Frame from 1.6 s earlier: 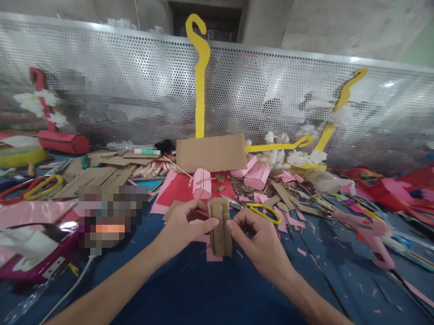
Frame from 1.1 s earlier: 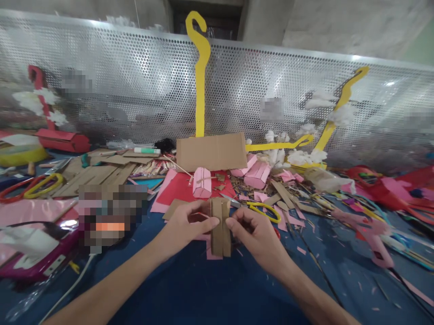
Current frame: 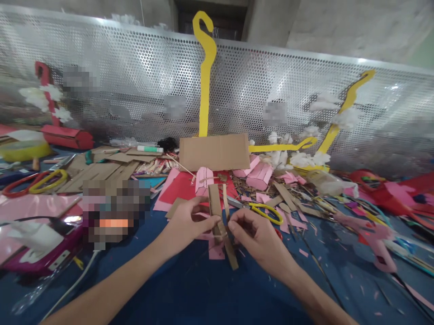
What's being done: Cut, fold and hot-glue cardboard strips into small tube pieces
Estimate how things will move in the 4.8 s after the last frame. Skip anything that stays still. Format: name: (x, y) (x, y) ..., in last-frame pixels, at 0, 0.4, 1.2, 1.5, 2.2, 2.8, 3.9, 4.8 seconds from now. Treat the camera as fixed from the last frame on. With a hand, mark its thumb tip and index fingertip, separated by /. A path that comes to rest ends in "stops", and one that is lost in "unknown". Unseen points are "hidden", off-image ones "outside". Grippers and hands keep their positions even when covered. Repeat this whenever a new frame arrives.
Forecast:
scissors with red and yellow handles: (254, 211) (254, 211) (254, 211) (254, 211) (254, 211) (250, 213) (237, 215) (235, 219)
brown cardboard strip: (229, 248) (223, 246) (248, 213) (246, 210) (228, 219) (210, 195) (189, 182) (191, 186)
bunch of brown cardboard strips: (217, 210) (211, 199) (222, 210) (221, 208) (203, 197) (200, 192) (201, 209) (199, 211)
left hand: (219, 216)/(216, 203) (214, 205)/(210, 197) (219, 214)/(220, 202) (216, 210)/(217, 200) (224, 230)/(222, 238) (214, 209)/(211, 211) (204, 197)/(207, 200) (208, 202)/(210, 205)
right hand: (229, 223)/(231, 229) (226, 251)/(226, 244) (240, 212)/(244, 223) (242, 207)/(238, 213) (236, 211)/(235, 221) (262, 225)/(256, 212) (233, 226)/(240, 209) (228, 230)/(236, 216)

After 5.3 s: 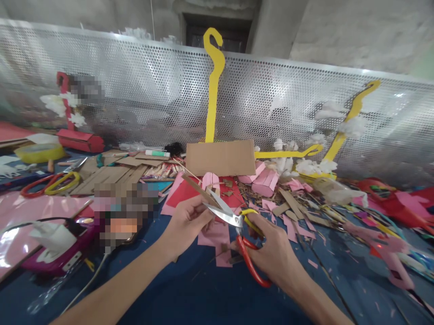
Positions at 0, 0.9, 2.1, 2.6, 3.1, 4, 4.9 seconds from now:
brown cardboard strip: (201, 192) (204, 188) (207, 195) (207, 194) (213, 204) (215, 203) (202, 195)
bunch of brown cardboard strips: (209, 217) (210, 217) (212, 192) (211, 221) (213, 192) hidden (209, 217)
left hand: (217, 207)/(219, 212) (214, 205)/(217, 206) (218, 211)/(220, 213) (215, 207)/(216, 211) (222, 221)/(224, 219) (224, 216)/(223, 222) (214, 205)/(216, 201)
right hand: (234, 238)/(249, 236) (239, 234)/(251, 233) (238, 239)/(254, 239) (234, 237)/(253, 241) (230, 241)/(247, 237) (226, 238)/(248, 242) (238, 234)/(245, 224)

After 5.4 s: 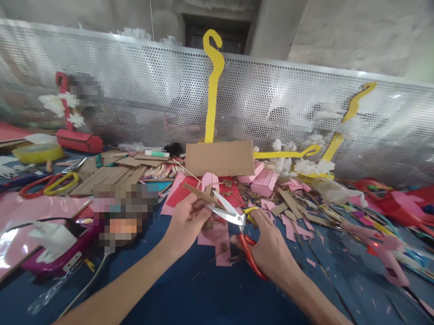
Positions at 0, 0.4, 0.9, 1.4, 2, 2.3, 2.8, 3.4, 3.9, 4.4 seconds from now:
bunch of brown cardboard strips: (209, 218) (209, 218) (210, 219) (209, 215) (209, 217) (209, 218) (210, 192) (209, 219) (209, 219) (210, 192)
left hand: (213, 205)/(214, 200) (214, 207)/(216, 203) (215, 206)/(217, 202) (213, 202)/(215, 202) (214, 205)/(216, 202) (215, 206)/(217, 204) (216, 207)/(216, 207) (215, 207)/(217, 203) (215, 207)/(216, 206) (217, 209)/(219, 208)
right hand: (238, 233)/(245, 225) (239, 235)/(250, 234) (239, 233)/(252, 236) (238, 231)/(251, 230) (238, 234)/(247, 230) (238, 234)/(251, 236) (238, 231)/(253, 238) (238, 234)/(248, 231) (239, 236)/(246, 230) (234, 235)/(248, 236)

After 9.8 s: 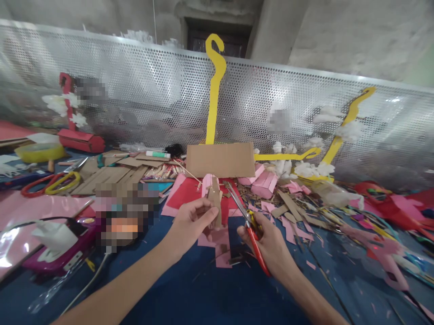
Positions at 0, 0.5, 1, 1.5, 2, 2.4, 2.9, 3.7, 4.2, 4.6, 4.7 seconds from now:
brown cardboard strip: (216, 201) (218, 205) (218, 206) (217, 209) (218, 214) (216, 211) (214, 211) (228, 224) (234, 224) (217, 208) (216, 201)
bunch of brown cardboard strips: (210, 200) (211, 199) (211, 199) (211, 197) (212, 200) (212, 198) (210, 200) (213, 201) (213, 203) (210, 229) (211, 225)
left hand: (219, 207)/(218, 216) (221, 212)/(217, 221) (220, 208)/(217, 220) (219, 208)/(220, 216) (223, 211)/(219, 226) (219, 207)/(215, 221) (218, 207)/(217, 197) (224, 227)/(219, 223) (231, 234)/(228, 231) (223, 211)/(220, 217) (222, 211)/(218, 209)
right hand: (239, 225)/(253, 233) (239, 225)/(251, 232) (238, 225)/(249, 231) (239, 223)/(248, 228) (238, 224)/(248, 229) (238, 225)/(248, 230) (237, 225)/(247, 229) (240, 223)/(244, 229) (229, 249)/(235, 241) (233, 237)/(236, 236) (235, 238)/(234, 237)

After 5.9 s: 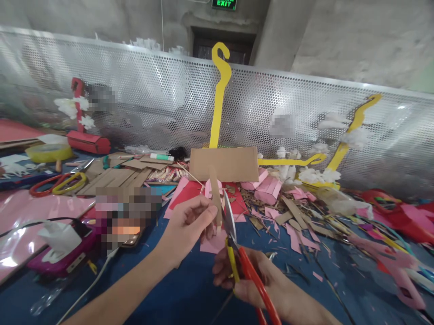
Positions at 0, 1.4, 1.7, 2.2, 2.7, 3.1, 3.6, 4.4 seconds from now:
scissors with red and yellow handles: (234, 249) (228, 250) (228, 250) (226, 254) (227, 254) (227, 254) (226, 255) (227, 257)
brown cardboard strip: (216, 195) (214, 198) (215, 198) (212, 200) (216, 206) (216, 208) (216, 209) (216, 218)
left hand: (216, 206)/(214, 221) (217, 210)/(215, 227) (217, 210)/(215, 228) (212, 205)/(210, 225) (217, 211)/(211, 232) (217, 212)/(213, 233) (216, 213)/(213, 234) (213, 210)/(204, 233)
right hand: (236, 289)/(220, 261) (225, 294)/(216, 267) (224, 290)/(216, 268) (221, 308)/(215, 269) (230, 318)/(212, 264) (226, 315)/(211, 267) (221, 312)/(212, 269) outside/(213, 276)

